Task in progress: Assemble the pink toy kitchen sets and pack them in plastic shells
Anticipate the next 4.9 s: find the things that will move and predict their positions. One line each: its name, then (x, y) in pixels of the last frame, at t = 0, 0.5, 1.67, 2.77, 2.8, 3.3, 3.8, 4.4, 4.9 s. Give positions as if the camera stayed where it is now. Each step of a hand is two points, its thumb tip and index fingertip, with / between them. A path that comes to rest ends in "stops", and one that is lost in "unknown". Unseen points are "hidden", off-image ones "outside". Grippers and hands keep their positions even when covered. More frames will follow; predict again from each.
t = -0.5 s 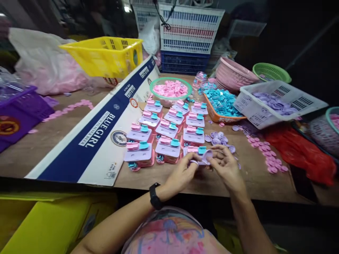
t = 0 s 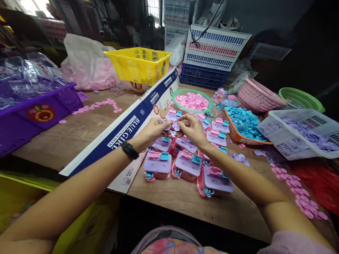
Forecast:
purple toy plate: (175, 126) (169, 110) hidden hidden hidden hidden hidden hidden hidden
purple toy plate: hidden hidden hidden (162, 112) (162, 113) hidden hidden (162, 123) (168, 124)
left hand: (177, 122)/(173, 128) (170, 111)/(168, 109) (162, 117)/(169, 116) (167, 115)/(166, 111) (167, 115)/(166, 111) (158, 123)/(160, 122) (156, 131)/(162, 132) (154, 131)/(163, 132) (153, 129)/(163, 131)
right hand: (176, 123)/(178, 120) (174, 114)/(170, 115) (170, 120)/(173, 121) (163, 117)/(161, 117) (164, 116)/(162, 118) (168, 128)/(167, 130) (166, 130)/(166, 132) (164, 130)/(165, 132) (167, 131)/(167, 134)

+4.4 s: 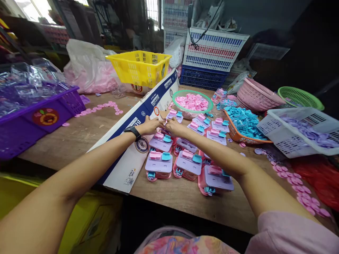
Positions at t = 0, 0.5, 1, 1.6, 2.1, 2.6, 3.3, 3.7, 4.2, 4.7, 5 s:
purple toy plate: (164, 123) (169, 124) (173, 129) stops
purple toy plate: hidden hidden hidden (232, 152) (211, 158) hidden hidden hidden hidden hidden hidden
purple toy plate: hidden hidden hidden hidden hidden hidden hidden hidden (174, 151) (156, 142) hidden
left hand: (156, 131)/(164, 132) (155, 130)/(164, 132) (158, 127)/(164, 130) (196, 145)/(201, 146) (204, 169)/(217, 165) (152, 173)/(159, 168) (147, 171)/(154, 173) (147, 170)/(153, 169) (151, 171)/(157, 169) (152, 172)/(158, 163) (152, 174)/(156, 163)
right hand: (166, 130)/(167, 133) (169, 131)/(169, 134) (251, 142)/(243, 140) (235, 152)/(232, 150) (210, 164)/(204, 160) (171, 162)/(170, 150) (169, 165)/(165, 159) (175, 163)/(165, 158) (173, 153)/(171, 154) (159, 144)/(158, 146) (160, 144)/(157, 146)

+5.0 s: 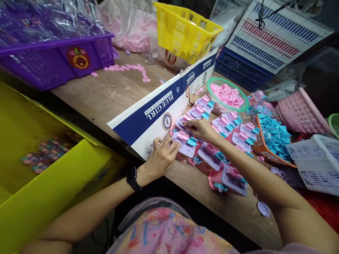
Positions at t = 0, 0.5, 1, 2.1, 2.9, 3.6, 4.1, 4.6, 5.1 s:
purple toy plate: hidden hidden hidden hidden hidden (277, 214) (281, 206) (232, 181) (211, 157)
left hand: (173, 153)/(180, 145) (170, 152)/(180, 147) (167, 150)/(179, 148) (166, 145)/(179, 141) (166, 142)/(176, 144) unknown
right hand: (186, 128)/(181, 128) (187, 128)/(182, 128) (183, 150)/(176, 146) (183, 148)/(175, 146) (180, 149)/(174, 146) (290, 206)/(281, 199) (272, 195)/(268, 192) (239, 194)/(233, 188) (213, 164)/(208, 159)

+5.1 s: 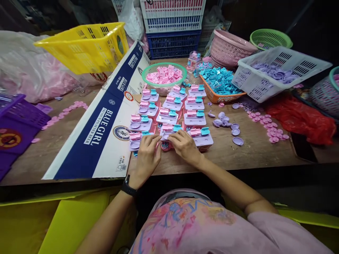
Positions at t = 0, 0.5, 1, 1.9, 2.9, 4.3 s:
purple toy plate: (238, 141) (238, 141) (238, 141) (238, 141) (226, 135) hidden
left hand: (159, 143)/(164, 137) (158, 144)/(169, 136) (157, 145)/(168, 136) (162, 148)/(168, 141) (171, 150)/(179, 143) (193, 149)/(200, 143)
right hand: (171, 141)/(166, 140) (171, 140)/(168, 141) (168, 140)/(166, 141) (191, 142)/(185, 137) (224, 139)/(220, 137) (216, 125)/(218, 119)

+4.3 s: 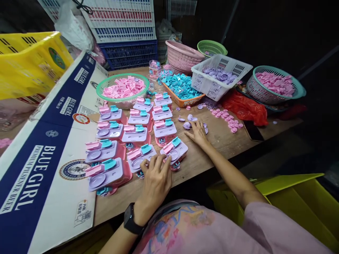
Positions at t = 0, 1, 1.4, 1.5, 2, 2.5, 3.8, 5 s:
purple toy plate: (187, 126) (167, 129) (161, 130) (161, 130) hidden hidden hidden (161, 130)
purple toy plate: hidden hidden hidden hidden hidden (179, 121) (127, 139) (131, 140)
left hand: (167, 166)/(172, 157) (148, 136)/(158, 131) (147, 140)/(162, 133) (148, 139)/(162, 134) (151, 140)/(163, 136) (156, 139)/(164, 137) (118, 135)/(128, 133) (122, 145)/(131, 144)
right hand: (187, 129)/(187, 123) (171, 132)/(170, 132) (167, 131)/(163, 133) (166, 132)/(163, 133) (168, 132)/(162, 134) (183, 123)/(176, 124) (135, 139)/(130, 143) unknown

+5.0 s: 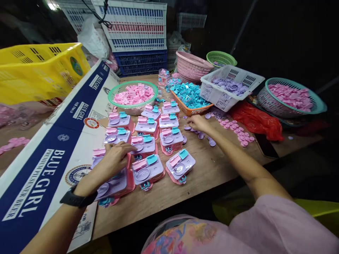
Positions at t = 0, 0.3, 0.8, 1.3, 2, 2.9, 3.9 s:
purple toy plate: (188, 128) (183, 118) (164, 124) hidden hidden (165, 122) (165, 122)
purple toy plate: hidden hidden hidden hidden hidden (193, 127) (137, 120)
left hand: (129, 153)/(138, 152) (129, 140)/(140, 140) (156, 125)/(165, 125) unknown

